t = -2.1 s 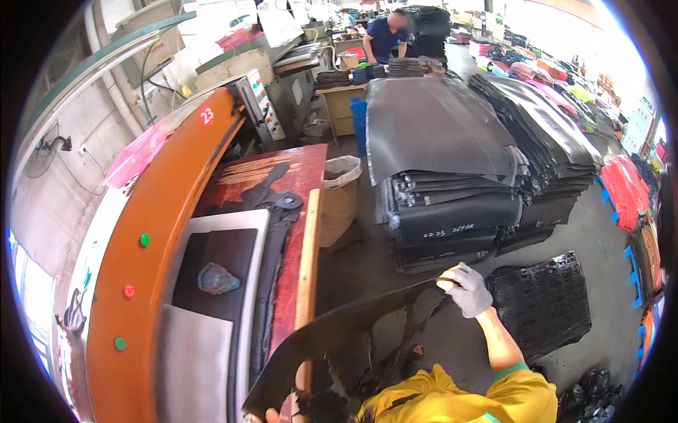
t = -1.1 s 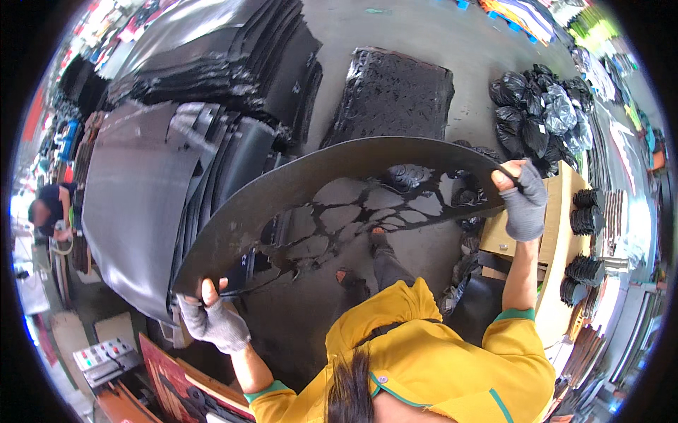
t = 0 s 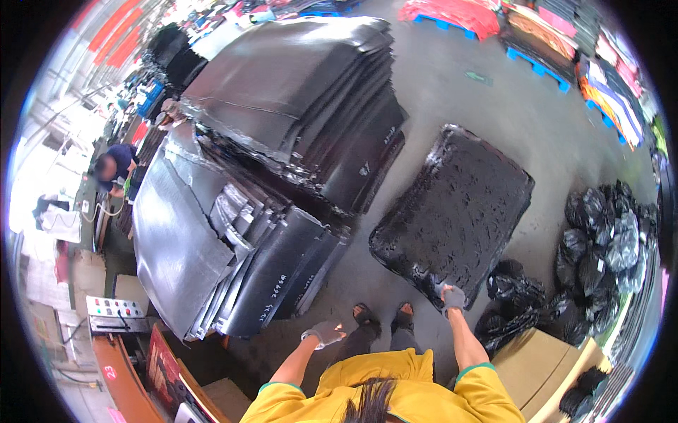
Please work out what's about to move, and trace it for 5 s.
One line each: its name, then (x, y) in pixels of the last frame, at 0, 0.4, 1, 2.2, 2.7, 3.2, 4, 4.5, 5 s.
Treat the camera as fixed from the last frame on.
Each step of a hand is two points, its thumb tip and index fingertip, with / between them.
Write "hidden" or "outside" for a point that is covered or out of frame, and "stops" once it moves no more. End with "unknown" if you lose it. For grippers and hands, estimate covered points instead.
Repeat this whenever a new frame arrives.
large black rubber sheet: (278, 82) (278, 82) (279, 91) (300, 88) (277, 75) (232, 150) (180, 166) (344, 255) (314, 298)
left hand: (343, 335)/(339, 328) (322, 298)/(317, 288) (254, 264)/(250, 250) (278, 49)/(275, 62) (231, 92)/(236, 100) (198, 214)/(212, 226) (193, 257)/(147, 261) (356, 342)/(358, 333) (352, 412)/(357, 403)
right hand: (444, 284)/(442, 289) (398, 135)/(400, 128) (367, 48)/(390, 48) (307, 75)/(306, 69) (279, 88)/(277, 85) (233, 178)/(223, 176) (233, 49)/(261, 17) (572, 81)/(585, 81) (230, 184)/(232, 147)

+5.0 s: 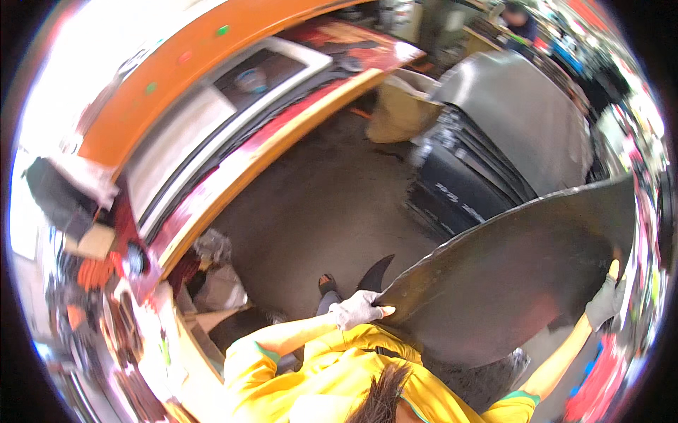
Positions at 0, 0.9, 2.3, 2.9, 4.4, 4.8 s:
large black rubber sheet: (509, 280) (207, 180) (195, 166) (185, 155) (184, 152) (182, 150)
left hand: (394, 311)/(392, 309) (187, 269)/(184, 267) (139, 188)/(135, 194) (142, 206)/(140, 212) (146, 206)/(142, 213) (145, 201)/(141, 209)
right hand: (614, 265)/(623, 266) (274, 134)/(295, 118) (227, 99)/(240, 88) (232, 109)/(247, 99) (235, 103)/(245, 93) (235, 103)/(244, 93)

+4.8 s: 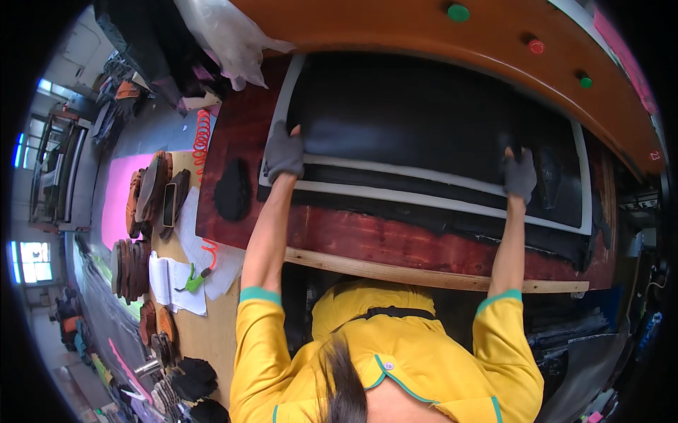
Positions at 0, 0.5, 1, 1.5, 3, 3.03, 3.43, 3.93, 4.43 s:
large black rubber sheet: (405, 116) (403, 118) (416, 121) (376, 113) (392, 78) stops
blue sole-shaped cutting die marked 240: (549, 178) (549, 178) (545, 177) (442, 139) (321, 62) stops
red wooden sliding press tray with cutting boards: (408, 201) (408, 201) (408, 201) (408, 201) (398, 157) (398, 152) (429, 125) (423, 121) (398, 125)
left hand: (297, 127)/(282, 125) (290, 131)/(278, 125) (296, 143)/(287, 131) (291, 149)/(285, 138) (307, 111)/(298, 96) (309, 107)/(301, 92) (473, 62)/(484, 39) (350, 158)/(345, 144) (353, 175)/(347, 173)
right hand: (508, 152)/(522, 149) (495, 148)/(514, 147) (531, 166)/(560, 152) (464, 160)/(437, 117) (380, 215)/(387, 212) (379, 209)/(387, 208) (374, 160)/(383, 167) (374, 158)/(384, 163) (378, 172)/(389, 179)

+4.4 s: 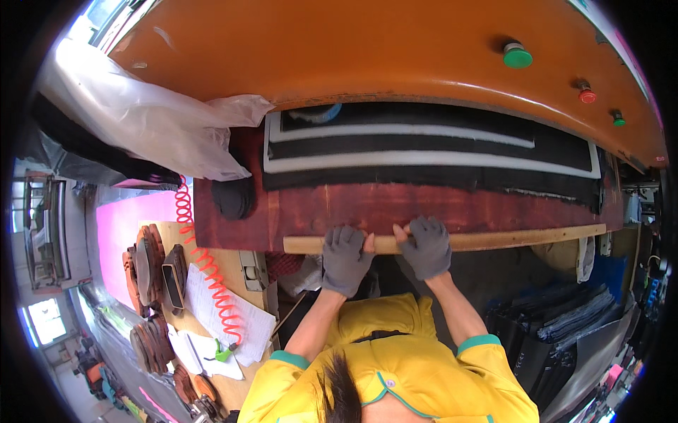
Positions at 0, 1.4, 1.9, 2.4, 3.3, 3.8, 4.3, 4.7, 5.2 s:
blue sole-shaped cutting die marked 240: (316, 112) (378, 189) (377, 119) (377, 119) (377, 119) (373, 168) (430, 196) (435, 177) (457, 112)
red wooden sliding press tray with cutting boards: (413, 169) (396, 247) (396, 247) (438, 150) (439, 175) (429, 244) (429, 244) (429, 244) (482, 169)
black rubber sole cutout: hidden hidden hidden hidden hidden hidden (371, 192) (374, 179) hidden
left hand: (370, 237)/(362, 236) (355, 233)/(340, 216) (343, 163)/(331, 149) (397, 215)/(384, 196) (396, 231)/(384, 229) (366, 205)/(338, 177) (377, 225)/(343, 206) (406, 224)/(393, 202) (453, 144)/(448, 112)
right hand: (397, 229)/(410, 235) (384, 232)/(406, 200) (380, 160)/(436, 119) (439, 162)/(496, 128) (425, 233)/(434, 233) (364, 206)/(376, 149) (427, 224)/(442, 177) (428, 220)/(455, 179) (436, 192)/(470, 161)

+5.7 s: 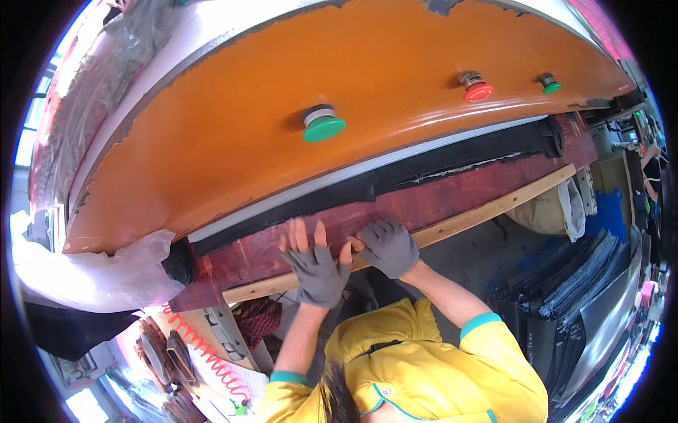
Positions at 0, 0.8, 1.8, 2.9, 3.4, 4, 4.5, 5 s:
blue sole-shaped cutting die marked 240: (297, 199) (297, 199) (383, 245) (353, 162) (353, 162) (353, 162) (365, 221) (445, 219)
red wooden sliding press tray with cutting boards: (381, 196) (369, 214) (380, 298) (405, 203) (393, 195) (389, 210) (404, 299) (404, 299)
black rubber sole cutout: hidden hidden (328, 233) hidden hidden hidden (296, 247) (296, 247)
left hand: (343, 239)/(315, 218) (352, 281)/(342, 286) (347, 287)/(331, 297) (359, 119)/(306, 73) (358, 256)/(344, 242) (374, 281)/(362, 282) (370, 250)/(341, 233) (389, 273)/(374, 281)
right hand: (357, 242)/(367, 239) (362, 271)/(376, 270) (392, 275)/(394, 213) (383, 259)/(389, 238) (373, 242)/(383, 238) (385, 266)/(395, 264) (370, 254)/(364, 194) (442, 263)/(449, 192)

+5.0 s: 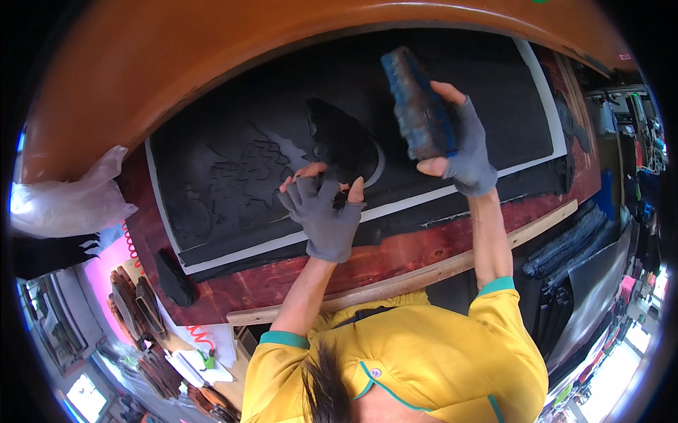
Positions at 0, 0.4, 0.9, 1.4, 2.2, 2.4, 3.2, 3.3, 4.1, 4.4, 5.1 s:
large black rubber sheet: (297, 137) (297, 137) (297, 137) (297, 137) (297, 137) (297, 137) (297, 137) (297, 137) (297, 137) (311, 141) (298, 145)
blue sole-shaped cutting die marked 240: (418, 106) (413, 124) (392, 66) (388, 55) (381, 38) (379, 35) (433, 135) (460, 129) (502, 161) (514, 161) (514, 161)
red wooden sliding press tray with cutting boards: (371, 201) (371, 201) (371, 201) (407, 101) (360, 109) (365, 106) (381, 205) stops
black rubber sole cutout: (344, 143) (345, 136) hidden hidden hidden hidden (355, 183) stops
black rubber sole cutout: hidden hidden hidden hidden hidden hidden hidden hidden (418, 155) (422, 160) (441, 220)
left hand: (358, 183)/(341, 191) (361, 180)/(343, 164) (340, 116)/(316, 95) outside (333, 162)/(320, 162) (341, 186)/(328, 185) (421, 196)/(397, 159) (422, 197)/(401, 164) (402, 122)/(367, 122) (417, 146)/(401, 137) (424, 227)/(444, 208)
right hand: (418, 161)/(423, 87) (416, 170)/(444, 120) (395, 107)/(430, 63) (370, 148)/(381, 141) (370, 133)/(384, 137) (378, 153)/(391, 157) (441, 186)/(439, 115) (470, 176)/(459, 111) (491, 173)/(506, 130) (410, 98)/(395, 76) (390, 103)/(378, 84)

